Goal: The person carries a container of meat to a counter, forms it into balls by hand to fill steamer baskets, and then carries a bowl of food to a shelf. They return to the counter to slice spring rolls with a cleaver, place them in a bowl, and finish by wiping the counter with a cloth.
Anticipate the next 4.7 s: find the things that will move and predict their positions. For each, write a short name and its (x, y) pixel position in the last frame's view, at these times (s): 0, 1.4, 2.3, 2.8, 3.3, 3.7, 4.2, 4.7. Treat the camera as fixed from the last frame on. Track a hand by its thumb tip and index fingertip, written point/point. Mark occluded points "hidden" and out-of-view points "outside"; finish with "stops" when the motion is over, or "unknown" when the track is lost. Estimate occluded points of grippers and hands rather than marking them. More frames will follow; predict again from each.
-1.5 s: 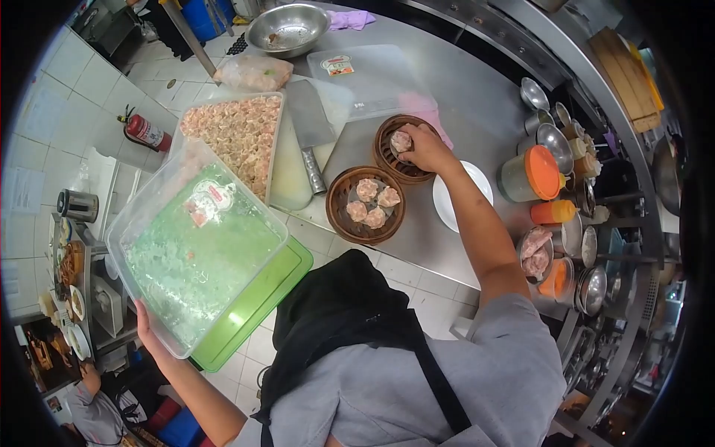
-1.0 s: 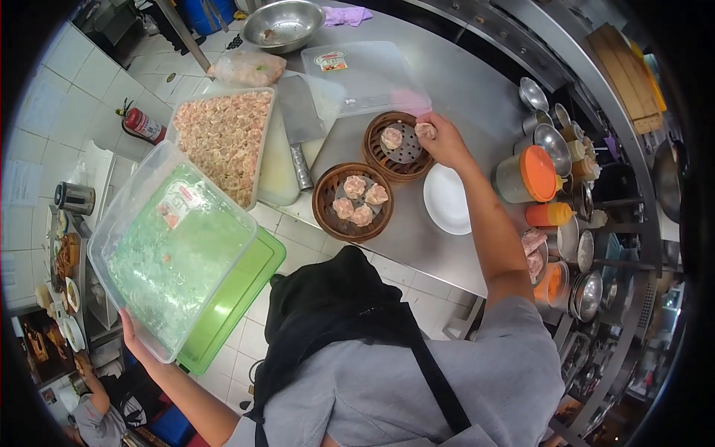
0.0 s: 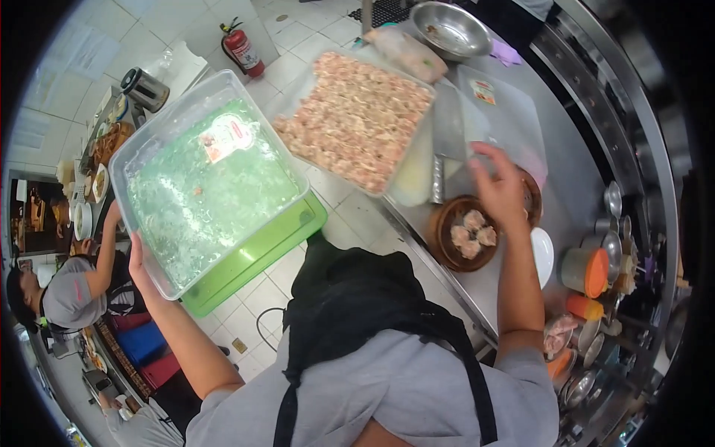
clear plastic container with green lid: (212, 190) (174, 165) (207, 105) (238, 95) (252, 119) (219, 126) (196, 140) (224, 121)
pink meat dumpling: hidden hidden (388, 136) (541, 171) (537, 163) stops
pink meat dumpling: hidden hidden hidden hidden hidden (420, 126) (539, 132) (555, 169)
left hand: (136, 234)/(153, 215) (123, 202)/(133, 191) (132, 130)/(150, 120) (121, 120)/(145, 109) (134, 144)/(159, 132) (127, 176)/(145, 156) (121, 184)/(138, 173) (126, 160)/(144, 150)
right hand: (474, 165)/(476, 150) (334, 98)/(316, 81) (386, 135)/(394, 117) (539, 172)/(548, 161) (544, 170)/(547, 158) (457, 126)/(456, 105) (528, 138)/(535, 127) (555, 176)/(556, 164)

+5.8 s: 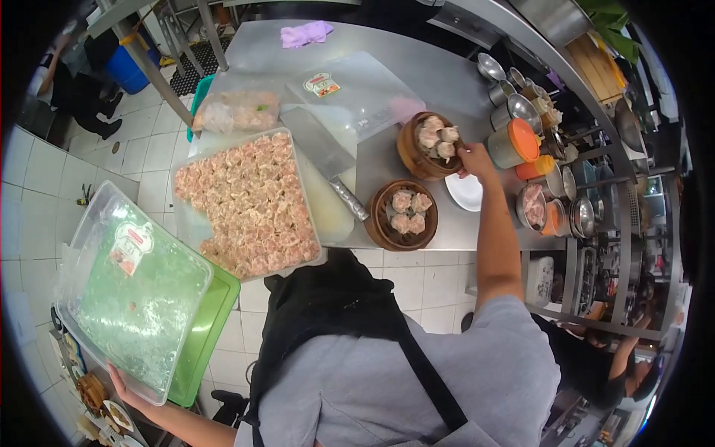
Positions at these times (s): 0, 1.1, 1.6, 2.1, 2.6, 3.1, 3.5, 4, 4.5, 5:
clear plastic container with green lid: (140, 294) (169, 270) (173, 275) (178, 302) (174, 295) (182, 240) (155, 237) (231, 276) outside hidden
round bamboo steamer basket: (431, 145) (462, 91) stops
round bamboo steamer basket: (401, 216) (400, 217) (439, 185) (468, 83) (470, 86) (475, 78) stops
left hand: (108, 366)/(112, 348) (124, 346)/(131, 324) (129, 354)/(135, 334) (155, 388)/(154, 365) (149, 382)/(149, 361) (131, 320)/(131, 293) (103, 291)/(108, 254) (152, 298)/(156, 249) outside/(509, 394) unknown
right hand: (459, 149)/(458, 154) (437, 206)/(429, 201) (468, 175)/(461, 168) (482, 100)/(487, 97) (490, 96)/(494, 94) (322, 179)/(310, 170) (313, 211)/(319, 196) (311, 328)/(330, 279) outside unknown

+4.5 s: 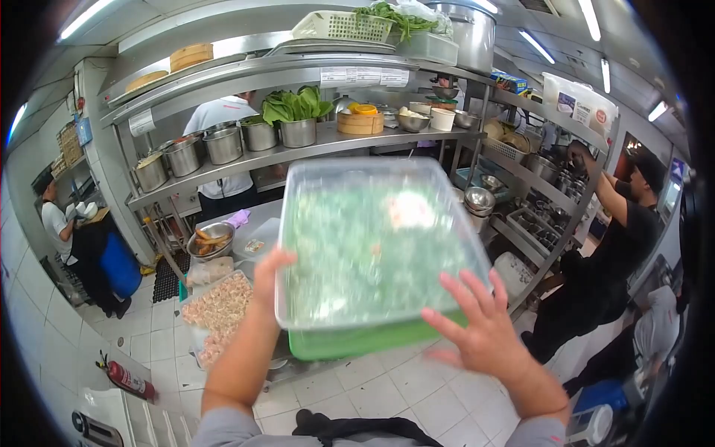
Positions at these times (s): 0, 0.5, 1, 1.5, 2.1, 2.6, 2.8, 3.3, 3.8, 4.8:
clear plastic container with green lid: (380, 251) (372, 12) hidden hidden hidden hidden hidden hidden hidden hidden
clear tray of meat dumplings: (220, 313) (220, 313) (220, 313) (220, 313) (225, 321) (221, 322) (221, 323) (217, 321) (221, 324) (262, 398)
clear plastic lid with label: (260, 240) (260, 240) (260, 240) (260, 240) (260, 240) (267, 243) (272, 237) (212, 314) (207, 319) (253, 398)
left hand: (290, 258)/(304, 240) outside unknown
right hand: (439, 339)/(429, 301) (450, 8)/outside unknown

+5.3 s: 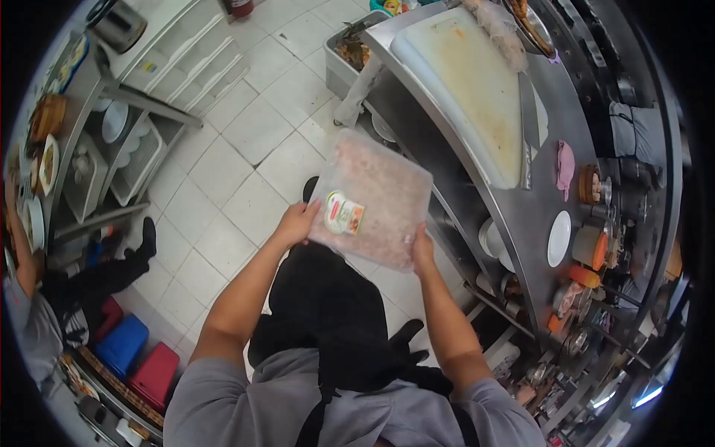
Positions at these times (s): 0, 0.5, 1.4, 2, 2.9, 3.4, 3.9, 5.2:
clear tray of meat dumplings: (371, 201) (385, 155) hidden hidden hidden hidden hidden hidden
clear plastic lid with label: (371, 199) (390, 133) hidden hidden hidden hidden hidden hidden
pink cloth: (564, 169) (564, 169) (564, 169) (564, 169) (526, 242) (531, 257) (522, 235) (563, 189)
white square bowl: hidden hidden hidden hidden (517, 301) (493, 258) hidden (550, 205)
left hand: (319, 201)/(315, 220) (376, 101)/(373, 106) (554, 116)/(549, 99) (566, 178)/(572, 163) (517, 252)/(533, 253) (514, 270)/(540, 261) (516, 269)/(543, 253) (561, 27)/(552, 20)
right hand: (421, 221)/(405, 235) (433, 175)/(437, 169) (564, 263)/(566, 264) (533, 274)/(535, 270) (493, 315)/(491, 313) (494, 267)/(487, 267) (495, 253)/(495, 252) (586, 186)/(591, 184)

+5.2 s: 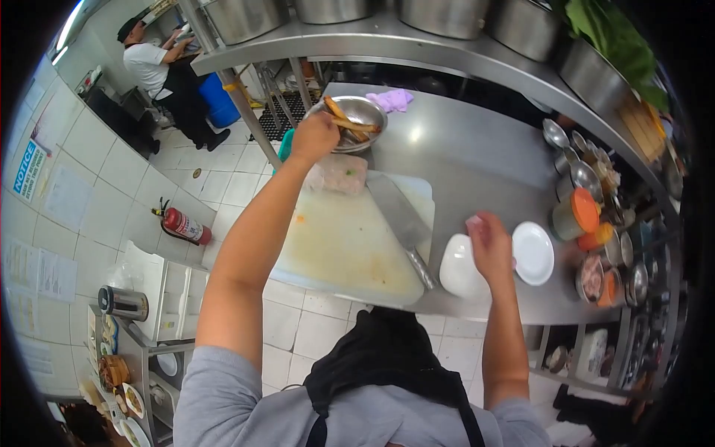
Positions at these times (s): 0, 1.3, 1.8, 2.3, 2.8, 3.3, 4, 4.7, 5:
bunch of fried spring rolls: (349, 122) (327, 244) (347, 248) (319, 247) (266, 196) (360, 226) (309, 224) (347, 222) (366, 238)
steel cleaver: (400, 219) (400, 219) (397, 209) (429, 272) (297, 260) (306, 294) (278, 244) (408, 294) (413, 302)
left hand: (334, 125)/(329, 125) (307, 265)/(308, 237) (335, 266)/(334, 227) (304, 260)/(300, 236) (246, 219)/(252, 190) (344, 233)/(357, 202) (222, 220)/(222, 199) (354, 228)/(354, 202) (360, 261)/(366, 226)
right hand: (472, 228)/(479, 216) (334, 249)/(334, 228) (415, 256)/(419, 236) (433, 301)/(430, 310) (313, 290)/(316, 299) (312, 304)/(314, 314) (290, 273)/(292, 284) (407, 337)/(401, 349) (416, 343)/(412, 355)

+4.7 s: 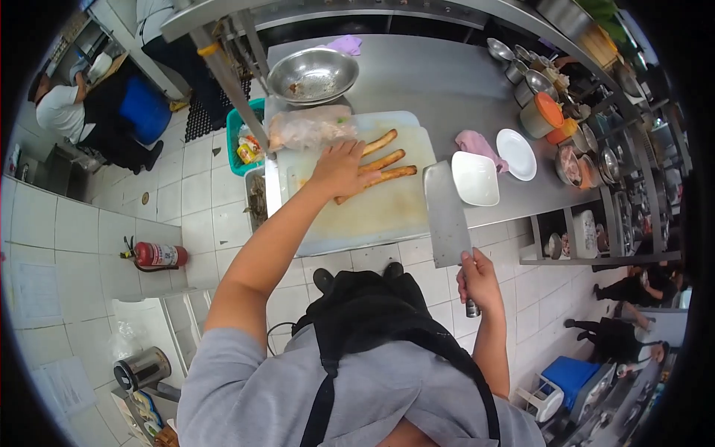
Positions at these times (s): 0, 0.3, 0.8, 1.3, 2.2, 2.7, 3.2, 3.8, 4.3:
bunch of fried spring rolls: (372, 164) (389, 176) (380, 181) (376, 181) (377, 184) (376, 182) (364, 189) (361, 183) (361, 181)
steel cleaver: (446, 216) (453, 223) (454, 213) (449, 214) (390, 188) (387, 186) (382, 167) (363, 197) (357, 192)
left hand: (371, 172)/(360, 146) (383, 203)/(375, 167) (349, 219)/(334, 200) (363, 191)/(345, 176) (377, 203)/(368, 175) (377, 202)/(368, 177) (327, 185)/(316, 165) (348, 210)/(341, 184) (351, 205)/(344, 182)
right hand: (464, 253)/(462, 266) (470, 257)/(469, 269) (473, 242)/(474, 254) (469, 243)/(470, 255) (425, 226)/(432, 224) (417, 211)/(425, 212) (412, 199)/(421, 201) (396, 238)/(406, 241) (387, 225)/(399, 229)

